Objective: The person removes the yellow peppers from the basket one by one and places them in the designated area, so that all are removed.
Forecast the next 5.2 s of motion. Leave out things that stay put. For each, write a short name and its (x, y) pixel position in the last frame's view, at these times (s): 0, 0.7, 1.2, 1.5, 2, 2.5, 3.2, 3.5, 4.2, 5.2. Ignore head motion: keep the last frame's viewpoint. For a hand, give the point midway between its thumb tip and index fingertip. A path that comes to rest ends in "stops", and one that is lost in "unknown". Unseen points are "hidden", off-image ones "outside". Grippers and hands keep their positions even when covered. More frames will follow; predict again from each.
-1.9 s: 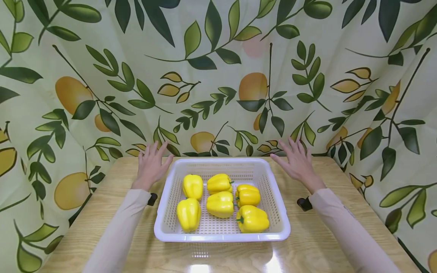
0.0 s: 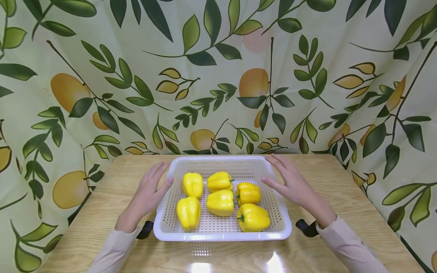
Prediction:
yellow bell pepper: (254, 218) (254, 218) (254, 218) (254, 218) (252, 218) (252, 218) (250, 217) (248, 215) (248, 212) (265, 186)
left hand: (171, 172) (174, 184) (175, 191) (176, 195) (176, 197) (173, 196) stops
right hand: (268, 169) (257, 190) (250, 204) (247, 212) (247, 219) (247, 219) (247, 218) (245, 216) (246, 211) (266, 184)

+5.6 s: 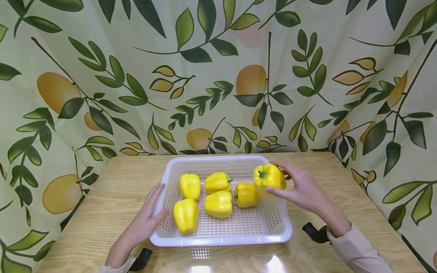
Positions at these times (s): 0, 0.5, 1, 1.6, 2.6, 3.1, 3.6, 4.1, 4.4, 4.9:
yellow bell pepper: (270, 180) (278, 171) (282, 164) (285, 161) (284, 163) stops
right hand: (272, 177) (281, 166) (288, 158) (291, 154) (286, 155) (286, 157) (287, 160) stops

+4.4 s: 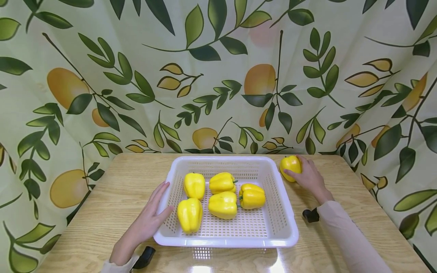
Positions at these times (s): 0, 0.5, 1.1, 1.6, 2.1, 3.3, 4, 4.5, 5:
right hand: (295, 163) (297, 163) (292, 164) (285, 166) (272, 173) (249, 195) (248, 199) (250, 201) (250, 202)

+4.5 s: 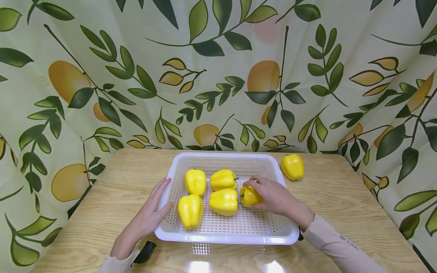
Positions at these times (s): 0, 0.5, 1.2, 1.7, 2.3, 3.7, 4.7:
golden yellow bell pepper: (252, 195) (252, 196) (253, 198) (253, 198) (251, 194) (267, 179) (291, 169)
right hand: (251, 199) (251, 200) (252, 201) (251, 201) (249, 197) (265, 181) (291, 169)

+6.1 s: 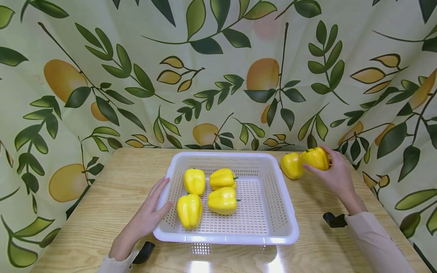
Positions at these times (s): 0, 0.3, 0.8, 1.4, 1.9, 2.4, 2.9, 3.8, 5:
right hand: (318, 155) (321, 156) (323, 156) (323, 157) (321, 159) (322, 161) (323, 161) (325, 162) (315, 161)

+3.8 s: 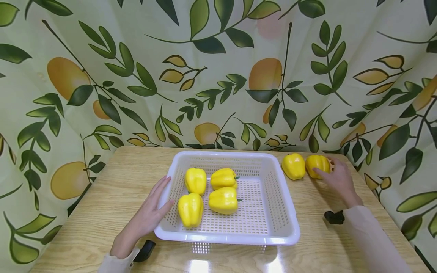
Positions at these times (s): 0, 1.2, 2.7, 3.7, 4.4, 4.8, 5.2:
right hand: (326, 163) (316, 162) (285, 184) (253, 200) (238, 201) (235, 203) (232, 206)

